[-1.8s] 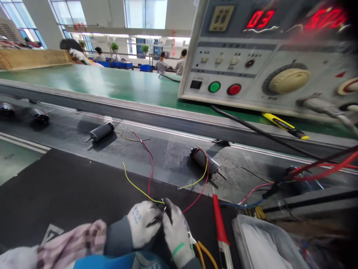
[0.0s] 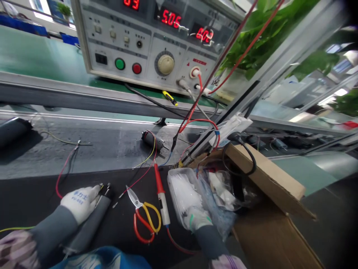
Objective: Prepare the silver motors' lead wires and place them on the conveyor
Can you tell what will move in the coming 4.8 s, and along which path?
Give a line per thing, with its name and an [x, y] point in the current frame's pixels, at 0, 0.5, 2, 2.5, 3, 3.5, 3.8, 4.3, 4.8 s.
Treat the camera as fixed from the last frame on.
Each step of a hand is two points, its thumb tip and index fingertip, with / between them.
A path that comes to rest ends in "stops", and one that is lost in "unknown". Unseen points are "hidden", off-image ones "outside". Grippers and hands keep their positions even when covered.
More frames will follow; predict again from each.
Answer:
silver motor with lead wires: [91, 223] [93, 218] [106, 205] [101, 204] [104, 202] [99, 210] [96, 215] [96, 216] [92, 218]
scissors with red and yellow handles: [140, 210] [140, 210] [140, 210] [140, 210] [140, 210] [140, 210] [138, 205] [121, 216] [129, 211]
white zip tie: hidden hidden hidden [113, 185] [109, 183] [110, 178] [102, 173] [97, 175] [95, 176]
left hand: [101, 194]/[100, 189] [104, 192]/[102, 189] [111, 188]/[116, 187] [103, 194]/[105, 189] [107, 196]/[110, 195] unknown

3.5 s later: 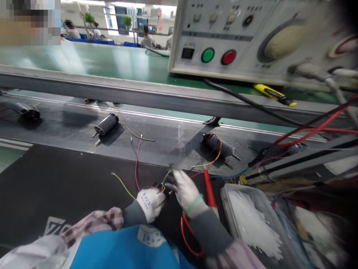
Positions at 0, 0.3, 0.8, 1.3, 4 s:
silver motor with lead wires: [154, 203] [151, 208] [151, 211] [149, 212] [179, 136]
scissors with red and yellow handles: [186, 226] [187, 212] [175, 220] [182, 219] [190, 231]
white zip tie: [166, 178] [156, 168] [153, 170] [152, 170] hidden
right hand: [168, 168]/[165, 167] [196, 232]/[203, 208] [176, 236]/[176, 205] [186, 229]/[182, 204] [164, 231]/[155, 225]

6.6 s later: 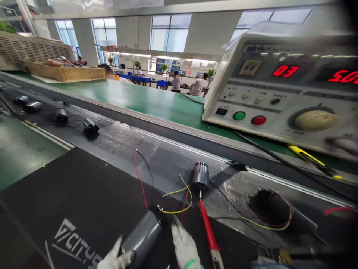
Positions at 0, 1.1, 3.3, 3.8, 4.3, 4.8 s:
silver motor with lead wires: [141, 238] [166, 251] [147, 249] [161, 239] [165, 235] [166, 237]
white zip tie: hidden hidden hidden [177, 216] [175, 226] [175, 228]
left hand: [132, 251]/[130, 227] [186, 244]/[188, 237] [163, 223]/[162, 222] [165, 222]/[168, 219] [167, 216]/[170, 216] [170, 220]/[172, 219]
right hand: [174, 224]/[171, 220] [174, 245]/[176, 230] unknown

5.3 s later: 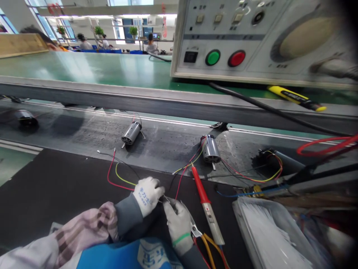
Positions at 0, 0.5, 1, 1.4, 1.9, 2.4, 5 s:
silver motor with lead wires: [152, 211] [152, 212] [148, 213] [151, 213] [152, 208] [155, 214] [173, 136]
white zip tie: [166, 199] [166, 198] [166, 197] [169, 191] [156, 188] hidden hidden
left hand: [162, 194]/[163, 192] [160, 193]/[163, 191] [158, 201]/[161, 189] [154, 199]/[156, 196] [152, 202]/[157, 203] [161, 227]/[162, 225] [151, 182]/[150, 186]
right hand: [165, 199]/[163, 199] [166, 199]/[164, 199] [166, 198]/[163, 203] [178, 185]/[175, 191] [163, 176]/[159, 176] [150, 175]/[148, 177] [219, 194]/[212, 192]

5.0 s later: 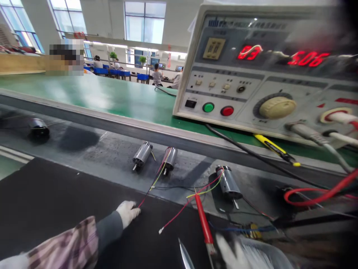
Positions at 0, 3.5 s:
silver motor with lead wires: [169, 158] [130, 256]
right hand: [212, 229]/[206, 225] [147, 245]/[150, 219]

